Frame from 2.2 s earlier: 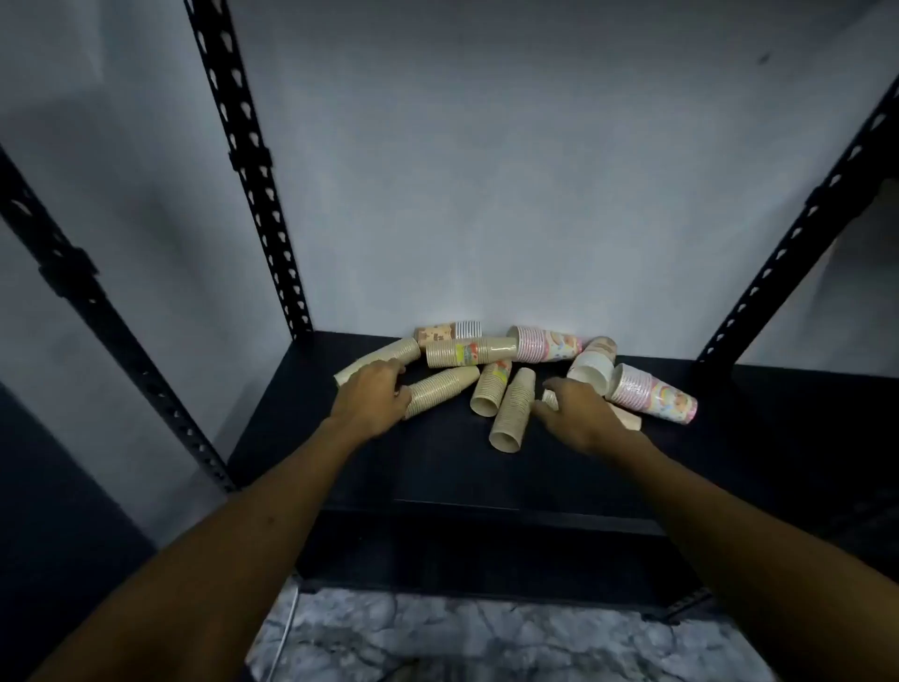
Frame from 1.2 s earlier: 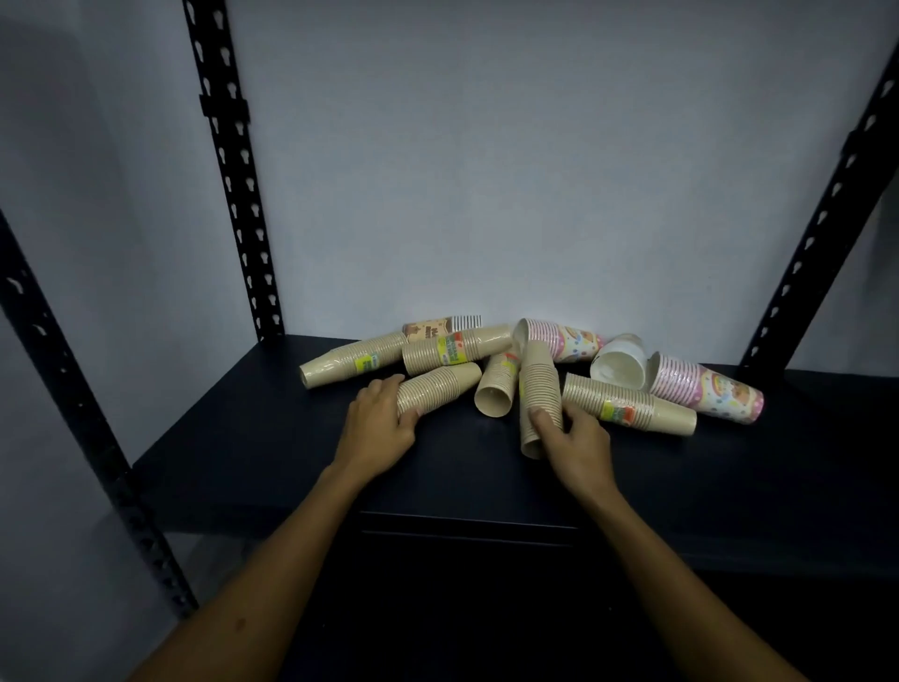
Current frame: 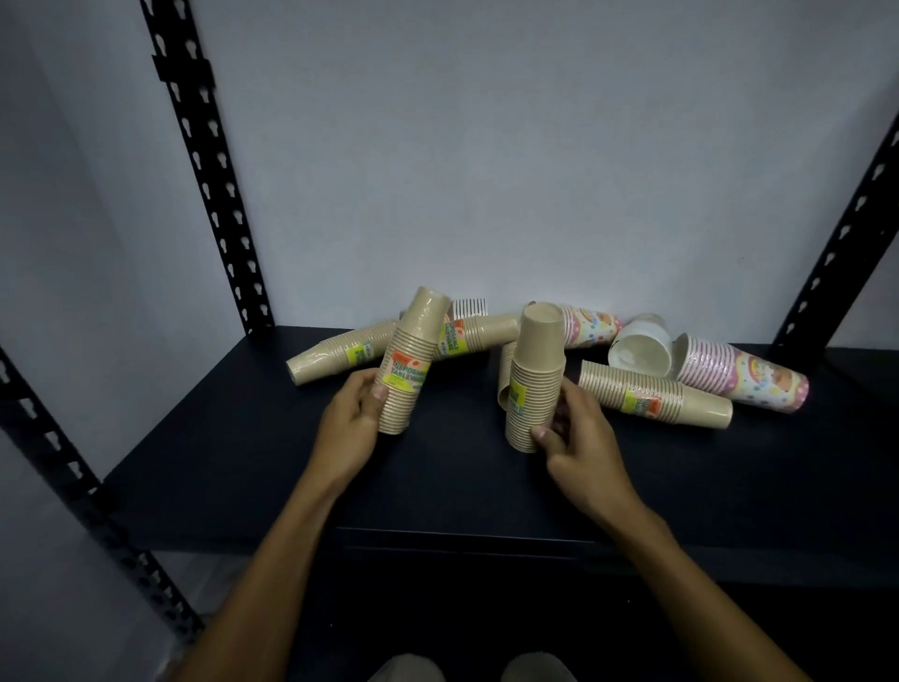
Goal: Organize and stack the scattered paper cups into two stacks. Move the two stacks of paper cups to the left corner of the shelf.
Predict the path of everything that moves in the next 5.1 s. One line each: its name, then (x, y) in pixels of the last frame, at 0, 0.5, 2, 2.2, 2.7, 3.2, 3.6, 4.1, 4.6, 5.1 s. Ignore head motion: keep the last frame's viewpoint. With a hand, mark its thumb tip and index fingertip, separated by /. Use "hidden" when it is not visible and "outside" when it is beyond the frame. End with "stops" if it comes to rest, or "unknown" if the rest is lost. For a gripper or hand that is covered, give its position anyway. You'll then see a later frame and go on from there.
beige paper cup stack: (409, 361) (380, 369) (383, 366) (382, 367) (343, 369) (181, 371) (177, 353) stops
beige paper cup stack: (535, 377) (453, 370) (431, 360) (429, 359) (391, 363) (231, 358) (224, 340) stops
left hand: (383, 384)/(391, 373) (367, 407)/(375, 373) (397, 417)/(373, 375) (396, 417)/(372, 376) (361, 423)/(336, 386) (212, 415)/(180, 393) (203, 395)/(175, 379) (210, 398)/(178, 377) (188, 411)/(140, 386) (305, 381)/(310, 343)
right hand: (535, 430)/(537, 374) (465, 421)/(460, 369) (439, 401)/(444, 356) (431, 403)/(441, 360) (396, 405)/(403, 367) (250, 401)/(251, 370) (242, 380)/(241, 355) (253, 386)/(253, 367) (290, 387)/(292, 375) (440, 385)/(424, 362)

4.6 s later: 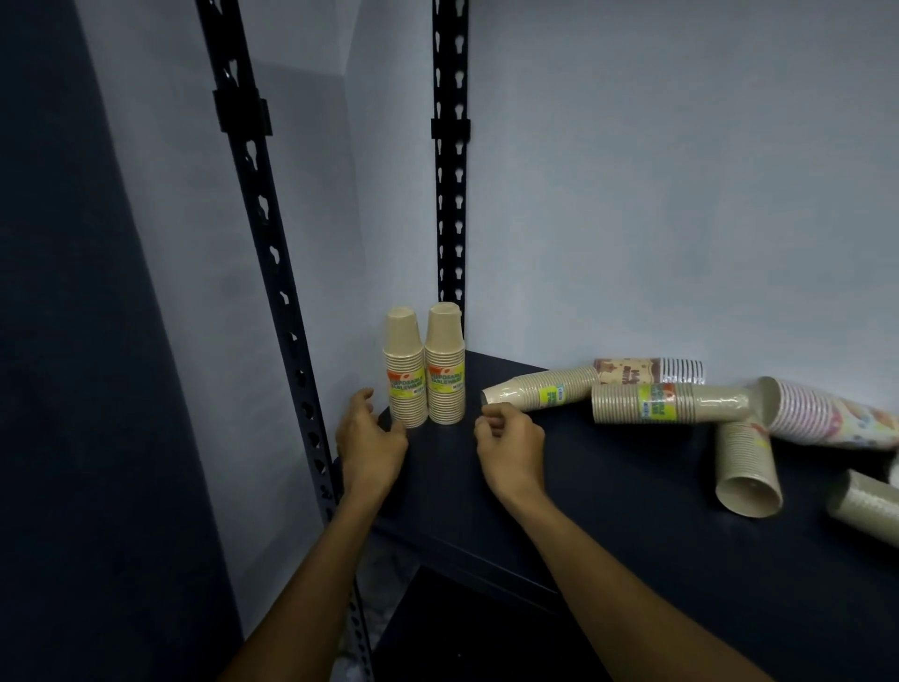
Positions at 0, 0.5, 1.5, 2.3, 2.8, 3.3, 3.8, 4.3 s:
beige paper cup stack: (541, 391) (558, 397) (561, 374) (575, 393) (560, 387) stops
beige paper cup stack: (669, 404) (664, 402) (640, 390) (605, 386) stops
left hand: (400, 418)/(370, 388) (505, 416)/(515, 381) (547, 358)/(539, 301) (581, 381)/(551, 345) (551, 422)/(545, 400) (554, 429)/(542, 395) (555, 435)/(541, 399) (559, 437)/(542, 390)
right hand: (486, 417)/(487, 405) (641, 452)/(625, 423) (678, 389)/(682, 344) (597, 388)/(628, 330) (592, 421)/(619, 390) (599, 423)/(614, 390) stops

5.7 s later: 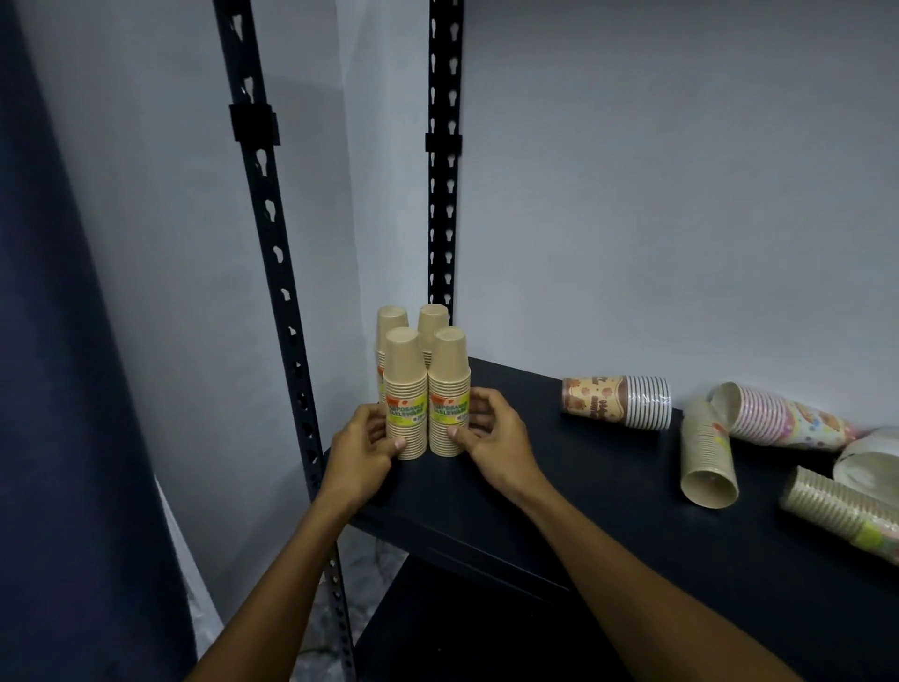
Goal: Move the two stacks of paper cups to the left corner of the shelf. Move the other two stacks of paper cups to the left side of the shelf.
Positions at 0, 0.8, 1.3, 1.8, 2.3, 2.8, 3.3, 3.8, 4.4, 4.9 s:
beige paper cup stack: (707, 454) (707, 454) (707, 454) (707, 454) (707, 454) (707, 454) (707, 454) (709, 454) (713, 417) (697, 426)
beige paper cup stack: (850, 516) (850, 516) (850, 516) (850, 516) (850, 516) (850, 516) (850, 516) outside outside (849, 464)
left hand: (404, 441)/(395, 412) (400, 437)/(382, 405) (398, 434)/(381, 402) (397, 439)/(383, 410) (416, 483)/(418, 489) (584, 510)/(583, 497) (712, 466)/(680, 454) (764, 464)/(689, 459) (713, 462)/(705, 437) (684, 475)/(689, 431)
right hand: (446, 430)/(460, 394) (440, 434)/(452, 402) (441, 434)/(450, 405) (443, 433)/(457, 408) (495, 470)/(504, 468) (670, 556)/(672, 543) outside outside outside (822, 434)/(871, 382)

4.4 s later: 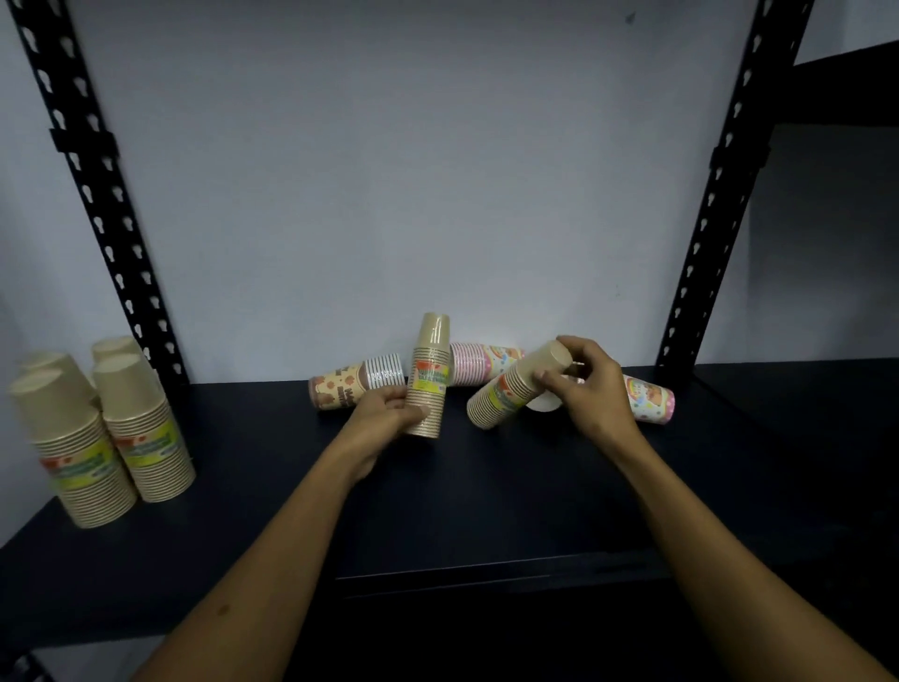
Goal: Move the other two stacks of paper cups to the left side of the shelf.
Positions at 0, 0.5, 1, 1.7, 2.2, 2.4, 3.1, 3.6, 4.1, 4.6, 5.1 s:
beige paper cup stack: (430, 375) (424, 386) (422, 384) (424, 385) (426, 386) (421, 390) (292, 433) (122, 473) (88, 477) stops
beige paper cup stack: (518, 385) (487, 385) (486, 383) (473, 386) (472, 387) (467, 389) (352, 418) (202, 450) (174, 452) (164, 454) (159, 455)
left hand: (429, 413)/(424, 394) (416, 431)/(416, 393) (431, 431)/(414, 391) (426, 429)/(412, 394) (428, 431)/(415, 397) (423, 436)/(411, 401) (302, 493)/(282, 452) (136, 541)/(127, 498) (103, 545)/(82, 498) (99, 543)/(70, 501) (99, 544)/(75, 503)
right hand: (538, 373)/(553, 342) (483, 367)/(503, 320) (472, 430)/(484, 394) (466, 432)/(472, 390) (465, 433)/(472, 396) (460, 438)/(466, 400) (349, 483)/(351, 440) (198, 517)/(210, 466) (171, 516)/(182, 468) stops

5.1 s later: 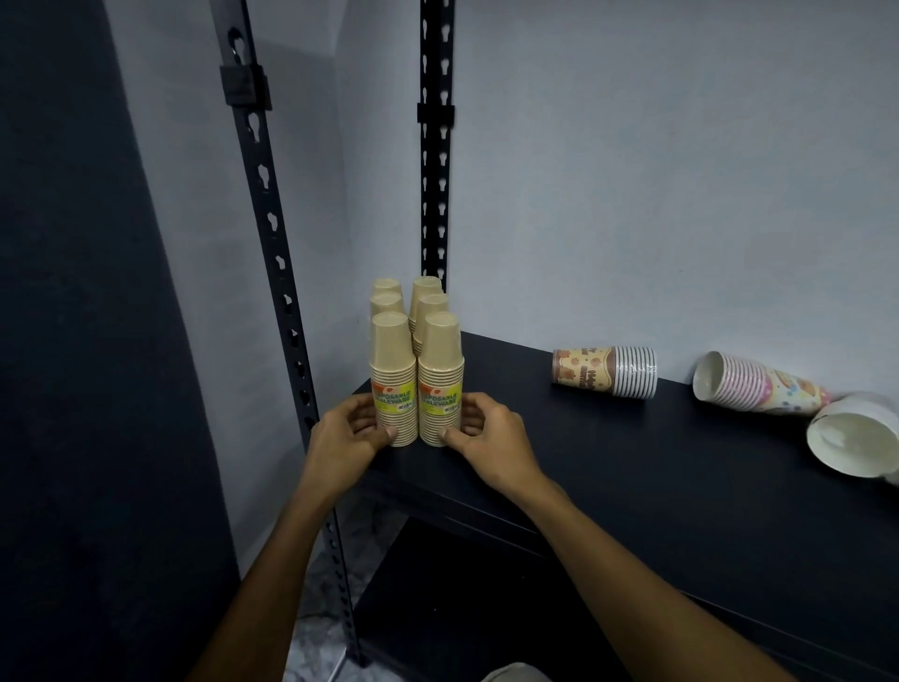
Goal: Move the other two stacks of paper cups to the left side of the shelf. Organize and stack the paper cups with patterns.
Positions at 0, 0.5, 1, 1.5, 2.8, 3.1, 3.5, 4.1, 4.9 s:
brown patterned cup stack: (604, 370) (604, 370) (604, 370) (604, 370) (608, 373) (618, 380) (668, 390) (804, 461) outside
brown patterned cup stack: (855, 436) (855, 436) (855, 436) (855, 436) (849, 430) (845, 463) (856, 450) stops
left hand: (396, 432)/(384, 396) (394, 434)/(393, 414) (495, 488)/(503, 490) (570, 511)/(572, 500) (587, 396)/(578, 356) (605, 400)/(589, 356) (665, 386)/(634, 332) (819, 465)/(803, 383) outside
right hand: (439, 429)/(452, 395) (492, 452)/(501, 417) (673, 549)/(675, 543) (795, 606)/(811, 622) (817, 441)/(825, 436) (842, 427)/(882, 432) outside outside outside

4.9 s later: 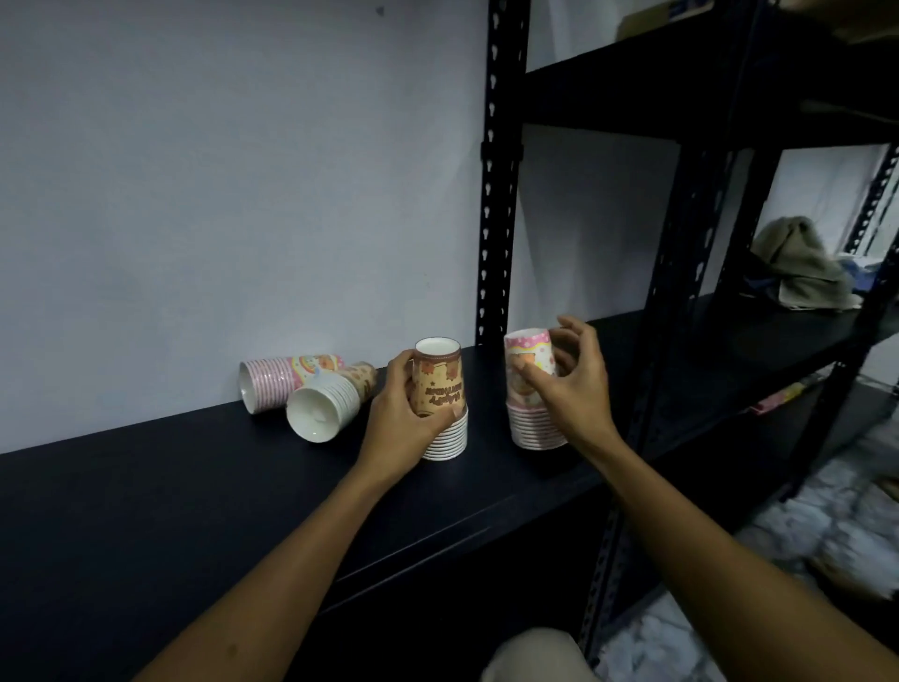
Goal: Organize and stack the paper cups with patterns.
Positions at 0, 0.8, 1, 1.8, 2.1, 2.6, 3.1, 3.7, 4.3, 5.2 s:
brown patterned cup stack: (440, 398) (475, 366) stops
pink patterned cup stack: (534, 389) (529, 372) stops
brown patterned cup stack: (332, 401) (332, 401) (332, 401) (332, 401) (332, 401) (332, 401) (332, 401) (326, 399) (190, 417) (172, 387)
left hand: (462, 412)/(427, 354) (486, 384)/(460, 351) (487, 392)/(459, 357) (485, 403)/(462, 362) (484, 402)/(463, 362) (455, 418)/(431, 374) (331, 416)/(337, 388) (335, 387)/(298, 390) (220, 470)/(188, 422) (207, 430)/(169, 402)
right hand: (517, 365)/(552, 321) (515, 390)/(539, 355) (518, 389)/(541, 359) (523, 386)/(545, 358) (523, 386)/(545, 358) (527, 398)/(566, 374) (420, 431)/(444, 407) (375, 400)/(386, 395) (342, 415)/(357, 400) (272, 359)/(313, 371)

